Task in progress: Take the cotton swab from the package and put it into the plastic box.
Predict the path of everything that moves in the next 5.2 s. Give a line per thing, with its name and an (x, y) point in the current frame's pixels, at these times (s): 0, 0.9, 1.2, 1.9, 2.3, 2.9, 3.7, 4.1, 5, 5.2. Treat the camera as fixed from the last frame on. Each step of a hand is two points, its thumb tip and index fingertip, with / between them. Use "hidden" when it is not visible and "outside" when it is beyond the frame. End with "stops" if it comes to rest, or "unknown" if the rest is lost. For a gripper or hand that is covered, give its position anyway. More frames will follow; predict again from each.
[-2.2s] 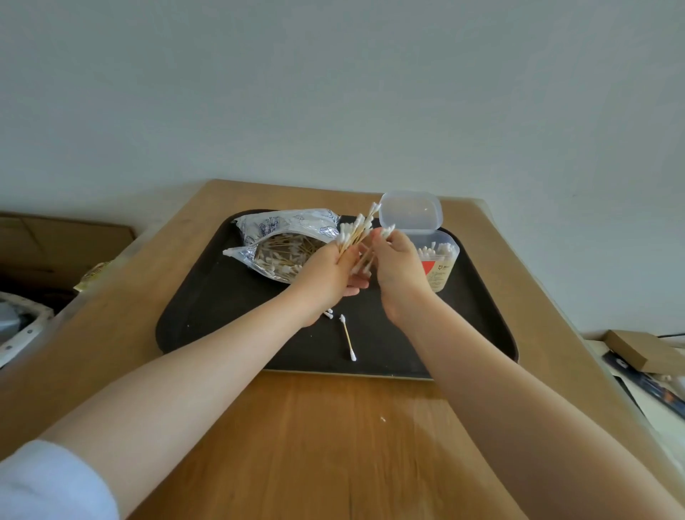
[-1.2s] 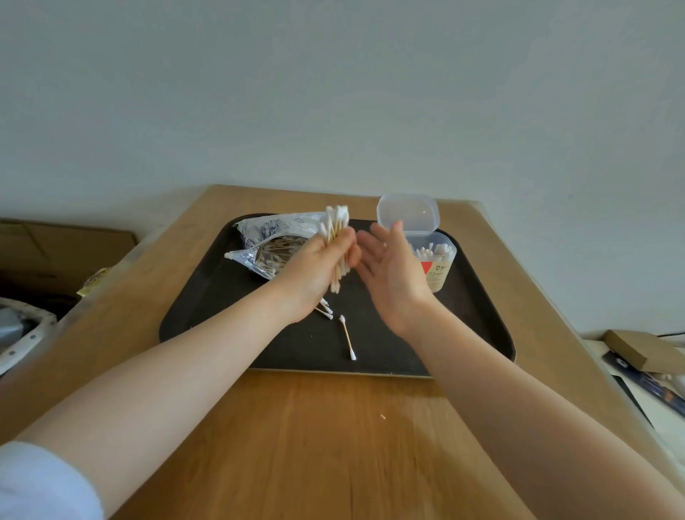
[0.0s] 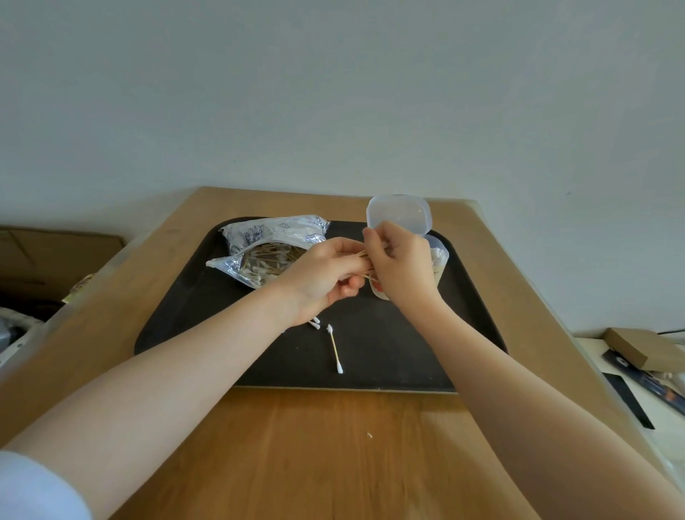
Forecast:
clear plastic box with hinged lid: (422, 241) (422, 241) (422, 241) (422, 241) (422, 241) (422, 241) (420, 246) (404, 252) (401, 258) (397, 256)
thick bunch of cotton swabs: (364, 259) (363, 241) (365, 243) (369, 250) (363, 247) (384, 248) (456, 227) (436, 261) (418, 257) (406, 265)
single cotton swab: hidden (364, 254) (342, 348) stops
left hand: (372, 263)/(372, 254) (347, 228)/(362, 234) (353, 234)/(376, 245) (359, 234)/(370, 258) (357, 233)/(364, 265) (366, 211)/(384, 244) (372, 265)/(396, 242) (368, 274)/(397, 250) (365, 283)/(389, 262) (366, 282)/(387, 263)
right hand: (367, 227)/(377, 256) (401, 228)/(382, 233) (390, 208)/(362, 232) (389, 220)/(367, 224) (380, 221)/(358, 212) (370, 233)/(374, 234) (451, 209)/(460, 216) (431, 248)/(439, 250) (419, 243)/(426, 246) (413, 257)/(414, 260)

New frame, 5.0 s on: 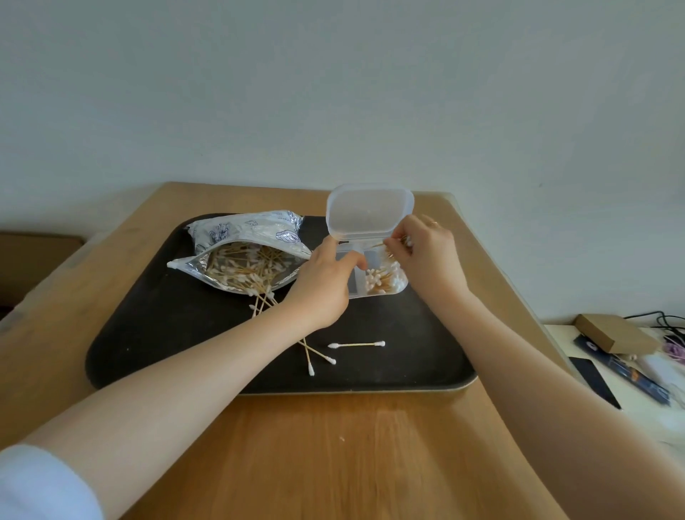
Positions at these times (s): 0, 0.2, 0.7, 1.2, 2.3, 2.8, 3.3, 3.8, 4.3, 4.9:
clear plastic box with hinged lid: (370, 254) (367, 253) (368, 244) (367, 250) (356, 255) stops
thick bunch of cotton swabs: (391, 252) (379, 261) hidden hidden hidden hidden hidden hidden hidden hidden
small bunch of cotton swabs: (263, 302) (263, 302) (263, 302) (263, 302) hidden (264, 312) (276, 311) (252, 233) (298, 258) (303, 262)
single cotton swab: (307, 357) (307, 357) (307, 357) (307, 357) (307, 357) (307, 357) (294, 334) (317, 302) hidden hidden
single cotton swab: (317, 352) (317, 352) (317, 352) (317, 352) (317, 352) (317, 352) (291, 337) (314, 304) hidden hidden
single cotton swab: (356, 344) (356, 344) (356, 344) (356, 344) (356, 344) (326, 329) (296, 335) (317, 302) hidden hidden
left hand: (337, 280)/(362, 258) (338, 279)/(360, 259) (338, 278)/(355, 258) (335, 275)/(353, 246) (344, 238)/(346, 233) (238, 302)/(273, 281) (244, 313)/(253, 305) (255, 248)/(263, 257) (297, 273)/(312, 283) (324, 294)/(313, 313)
right hand: (391, 238)/(399, 241) (386, 253)/(386, 255) (363, 272)/(369, 263) (375, 257)/(389, 268) (355, 271)/(347, 251) (332, 324)/(336, 324) (310, 331)/(308, 323) (314, 290)/(316, 304) (298, 275)/(299, 281) (303, 267)/(303, 274)

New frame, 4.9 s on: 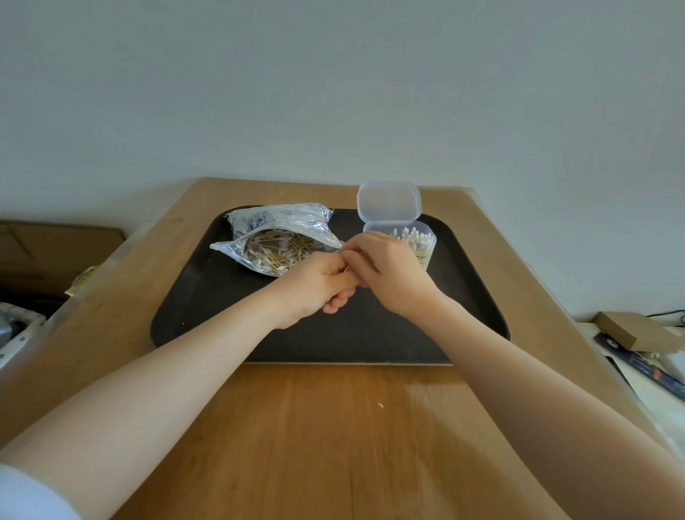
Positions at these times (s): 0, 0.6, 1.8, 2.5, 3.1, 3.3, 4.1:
clear plastic box with hinged lid: (397, 229) (397, 229) (416, 250) (416, 252) (408, 249) (405, 248) (410, 239)
small bunch of cotton swabs: (341, 246) (347, 250) (436, 238) (435, 250) (414, 257) hidden hidden
left hand: (364, 274)/(356, 289) (332, 218)/(343, 238) (382, 273)/(410, 236) (382, 268)/(400, 236) (383, 268)/(397, 248) (393, 258)/(396, 234) (250, 237)/(275, 210)
right hand: (345, 249)/(343, 256) (355, 249)/(351, 247) (453, 236)/(448, 234) (452, 246)/(444, 241) (441, 277)/(427, 267) (400, 258)/(410, 266) (303, 267)/(297, 261)

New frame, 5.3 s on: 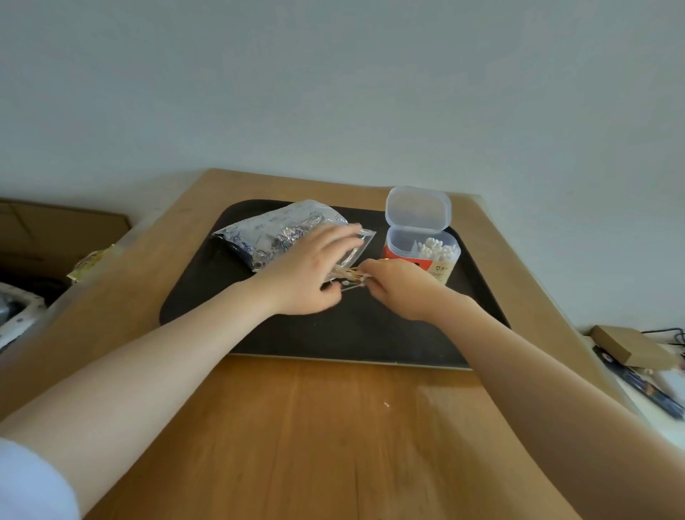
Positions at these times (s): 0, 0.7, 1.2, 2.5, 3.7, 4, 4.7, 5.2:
bunch of cotton swabs: (351, 276) (370, 267) (363, 251) (344, 251) (316, 233) (328, 236) (318, 229) (317, 211)
single cotton swab: hidden (372, 305) (372, 305) (372, 305) (366, 273) (350, 278) hidden hidden
single cotton swab: hidden hidden hidden (351, 342) (351, 342) (351, 342) (367, 274) hidden
left hand: (340, 283)/(360, 242) (363, 277)/(357, 283) (366, 258)/(372, 274) (347, 250)/(361, 270) (328, 241)/(341, 254) (342, 242)/(348, 264) (327, 237)/(338, 250) (332, 213)/(349, 232)
right hand: (364, 279)/(358, 277) (375, 263)/(367, 257) (375, 263)/(370, 264) (371, 250)/(375, 241) (357, 268)/(365, 282) (346, 256)/(344, 269) (363, 266)/(371, 278) (367, 235)/(363, 232)

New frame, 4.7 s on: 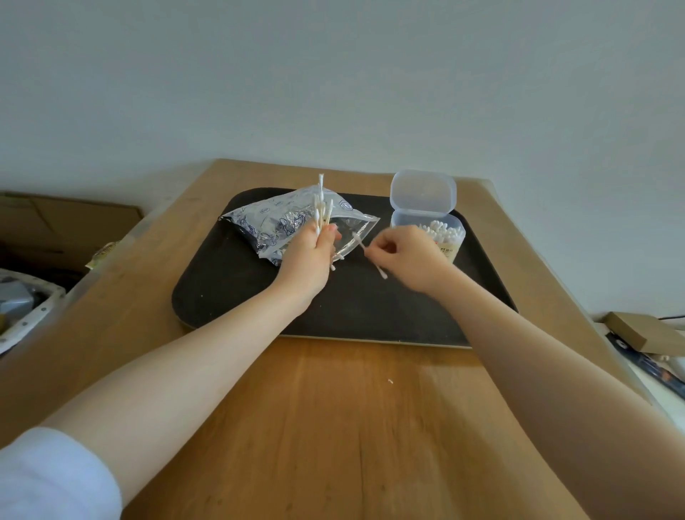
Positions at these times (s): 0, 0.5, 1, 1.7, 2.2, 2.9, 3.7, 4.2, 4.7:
clear plastic box with hinged lid: (429, 224) (429, 224) (429, 224) (429, 224) (429, 224) (429, 224) (441, 229) stops
bunch of cotton swabs: (322, 212) (320, 193) (365, 206) (370, 233) (385, 231) (432, 197) (470, 220) (469, 236) (479, 229)
left hand: (331, 219)/(342, 233) (335, 196)/(352, 214) (376, 219)/(379, 243) (382, 260)/(388, 243) (375, 201)/(385, 220) (409, 173)/(418, 186) (438, 269)/(440, 234) (435, 270)/(446, 234) (441, 269)/(456, 237)
right hand: (367, 248)/(375, 261) (370, 217)/(367, 214) (413, 181)/(370, 180) (364, 225)/(377, 236) (387, 211)/(388, 221) (436, 184)/(443, 192) (474, 205)/(478, 218) (479, 220)/(480, 233) (491, 218)/(500, 233)

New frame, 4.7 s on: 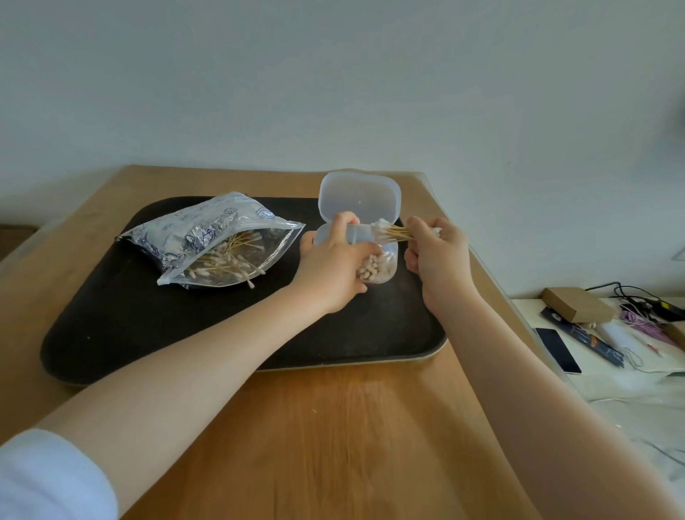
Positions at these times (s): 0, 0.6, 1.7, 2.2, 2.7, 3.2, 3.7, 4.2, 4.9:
bunch of cotton swabs: hidden hidden hidden hidden hidden (268, 256) (289, 262) (307, 241) (295, 227)
left hand: (367, 276)/(381, 241) (367, 282)/(356, 215) (240, 263)/(245, 261) (189, 254)/(200, 187) (202, 276)/(198, 194) (225, 277)/(221, 204) (290, 269)/(287, 261) (278, 251)/(281, 265) (288, 234)/(314, 237)
right hand: (411, 219)/(420, 236) (370, 227)/(383, 241) (287, 254)/(289, 238) (216, 265)/(221, 248) (214, 270)/(216, 253) (282, 253)/(266, 243) (296, 267)/(292, 262) (305, 251)/(299, 256) (289, 227)/(279, 230)

